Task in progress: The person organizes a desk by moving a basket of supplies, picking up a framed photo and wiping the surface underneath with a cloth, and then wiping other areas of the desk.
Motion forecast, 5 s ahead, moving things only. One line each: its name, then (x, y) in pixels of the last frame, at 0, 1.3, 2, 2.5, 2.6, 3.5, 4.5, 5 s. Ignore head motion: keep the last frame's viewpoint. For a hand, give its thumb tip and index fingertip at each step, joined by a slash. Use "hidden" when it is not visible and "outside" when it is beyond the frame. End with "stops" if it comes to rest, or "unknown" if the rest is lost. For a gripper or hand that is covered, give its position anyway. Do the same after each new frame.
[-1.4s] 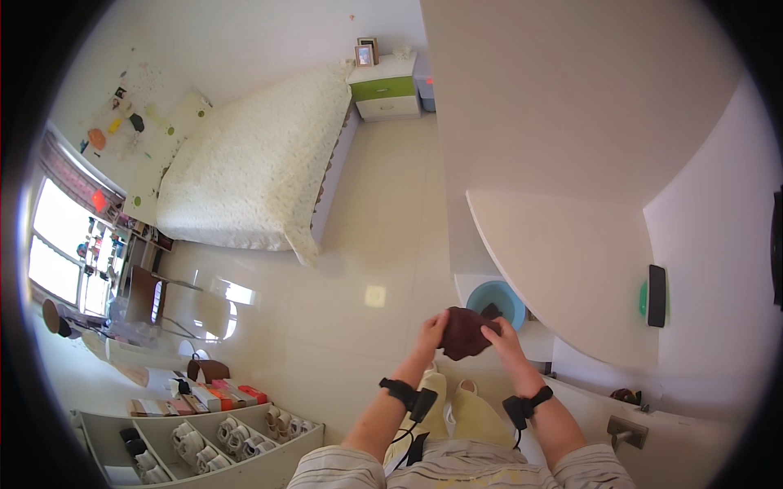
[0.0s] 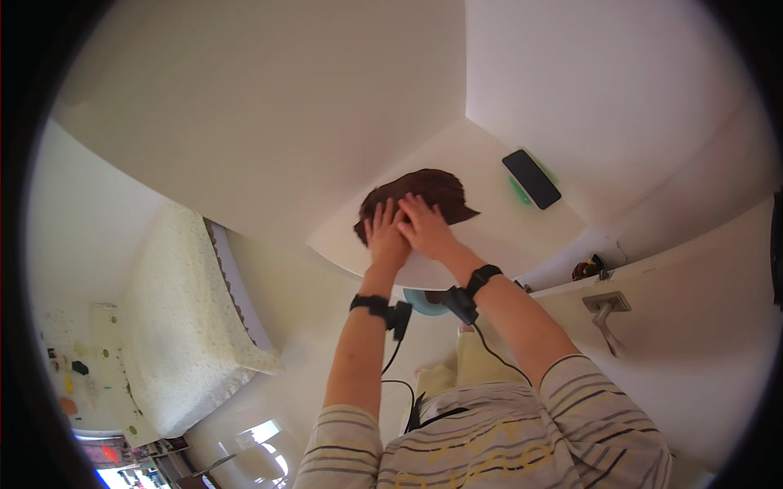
dark brown cloth: (414, 200) (360, 233) (456, 264) (373, 264) (366, 264) (265, 352) (199, 389) (177, 427)
left hand: (409, 228)/(401, 203) (359, 251)/(345, 231) (457, 291)/(473, 273) (363, 282)/(366, 258) (357, 280)/(357, 255) (245, 359)/(258, 342) (191, 396)/(195, 391) (179, 439)/(186, 433)
right hand: (399, 226)/(402, 201) (494, 277)/(493, 266) (500, 271)/(499, 258) (454, 283)/(449, 271) (452, 284)/(447, 273) (269, 341)/(275, 314) (192, 382)/(199, 379) (167, 427)/(172, 427)

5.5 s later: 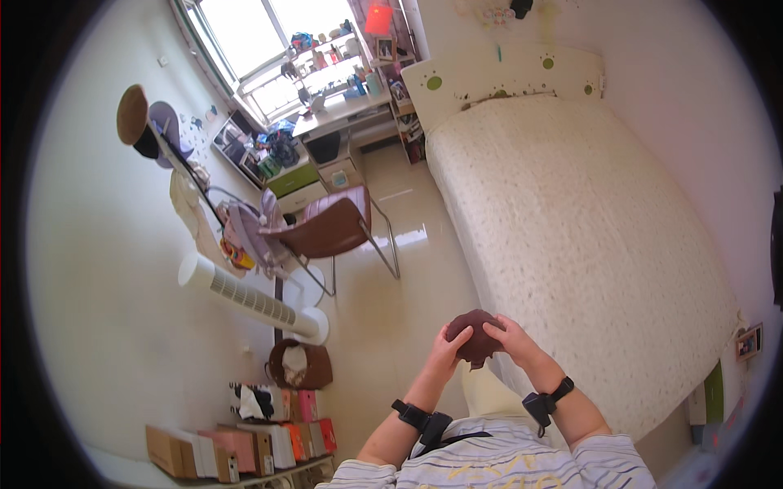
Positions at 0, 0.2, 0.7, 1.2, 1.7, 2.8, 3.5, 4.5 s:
dark brown cloth: (473, 336) (448, 253) (395, 164) (368, 148) (364, 110) (344, 107) (341, 104) (357, 101)
left hand: (467, 329)/(467, 320) (438, 250)/(437, 249) (387, 159)/(387, 165) (362, 144)/(362, 151) (359, 107)/(359, 113) (344, 112)/(343, 106) (346, 107)/(344, 103) (361, 103)/(361, 99)
right hand: (484, 324)/(479, 324) (457, 241)/(456, 243) (399, 157)/(401, 158) (368, 139)/(370, 142) (367, 105)/(368, 106) (362, 112)/(367, 104) (362, 111)/(363, 105) (365, 104)/(368, 100)

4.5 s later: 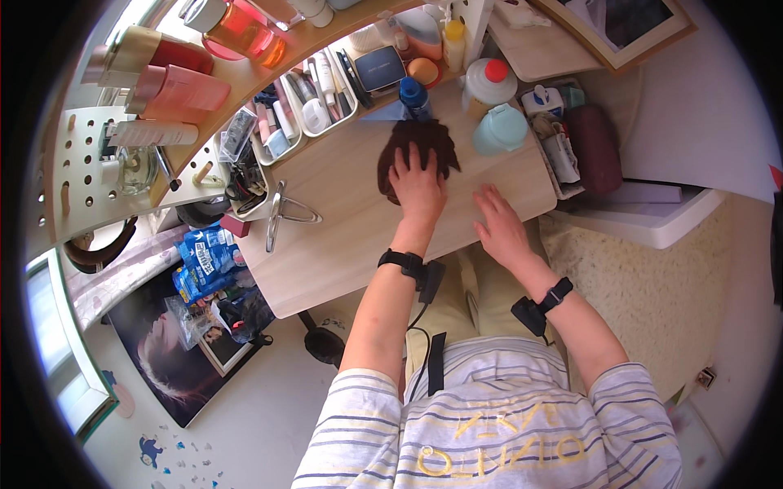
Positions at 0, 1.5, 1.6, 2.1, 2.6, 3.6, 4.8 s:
dark brown cloth: (416, 159) (494, 164) (501, 167) (364, 240) (294, 254) (280, 253) (312, 268)
small maroon box: (235, 225) (235, 225) (235, 225) (235, 225) (235, 225) (235, 225) (242, 210)
left hand: (435, 176)/(428, 150) (506, 189)/(508, 163) (516, 196)/(519, 169) (382, 259)/(369, 241) (307, 263)/(291, 252) (298, 259)/(280, 247) (257, 220)/(225, 203)
right hand: (477, 224)/(477, 196) (534, 219)/(536, 197) (533, 217)/(535, 194) (499, 227)/(493, 206) (462, 250)/(455, 229) (377, 269)/(358, 249) (323, 307)/(298, 266)

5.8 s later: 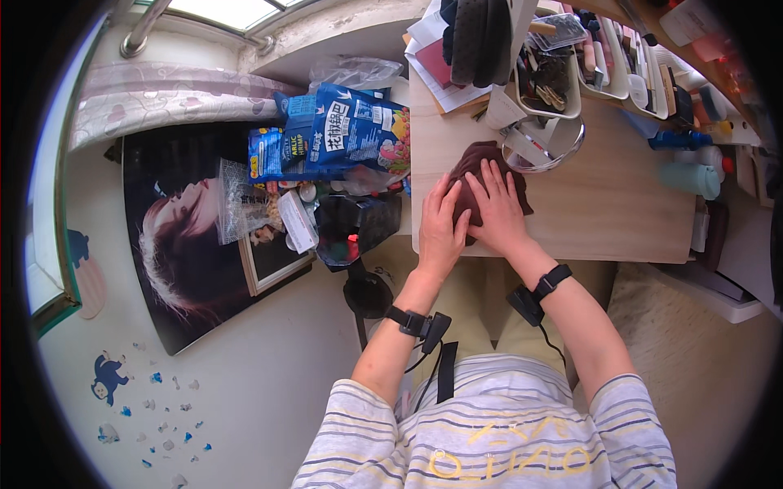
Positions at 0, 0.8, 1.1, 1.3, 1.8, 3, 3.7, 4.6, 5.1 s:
dark brown cloth: (487, 187) (462, 195) (460, 193) (462, 194) (465, 196) (469, 214) (429, 218) (463, 236) (427, 308)
left hand: (465, 212)/(457, 182) (466, 243)/(455, 225) (467, 239)/(455, 224) (464, 240)/(452, 226) (467, 242)/(458, 223) (473, 269)/(456, 252) (447, 287)/(416, 275) (479, 268)/(458, 247) (427, 311)/(420, 288)
right hand: (467, 223)/(470, 175) (464, 217)/(454, 182) (461, 214)/(453, 179) unknown

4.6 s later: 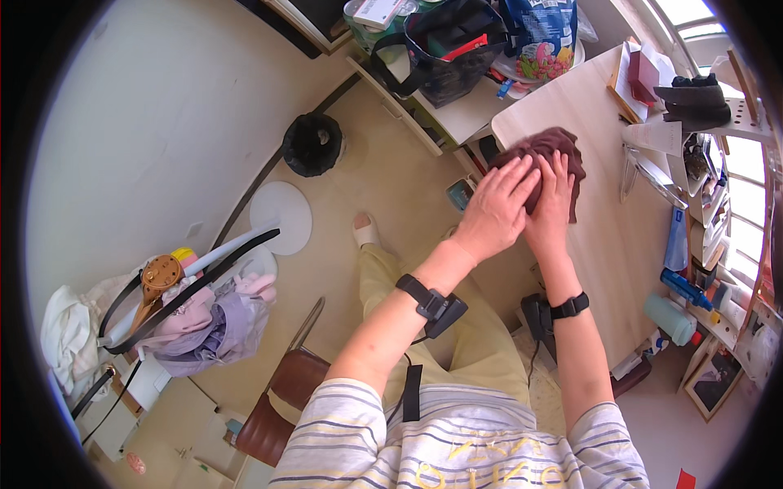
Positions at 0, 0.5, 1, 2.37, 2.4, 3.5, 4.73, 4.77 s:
dark brown cloth: (541, 169) (411, 196) (381, 136) (444, 120) (442, 115) (405, 97) (473, 238) (486, 241)
dark patterned tote bag: (450, 51) (450, 51) (448, 54) (511, 65) (510, 65) (459, 59) (445, 85) (445, 85)
left hand: (520, 209)/(536, 170) (415, 197)/(413, 174) (387, 138)/(375, 119) (461, 130)/(465, 119) (459, 127)/(462, 116) (415, 109)/(409, 88) (466, 238)/(476, 216) (477, 244)/(487, 217)
right hand: (521, 194)/(541, 157) (410, 221)/(404, 178) (426, 92)/(507, 78) (569, 78)/(578, 69) (567, 77)/(575, 67) (489, 85)/(507, 82) (465, 248)/(498, 217) (476, 255)/(512, 222)

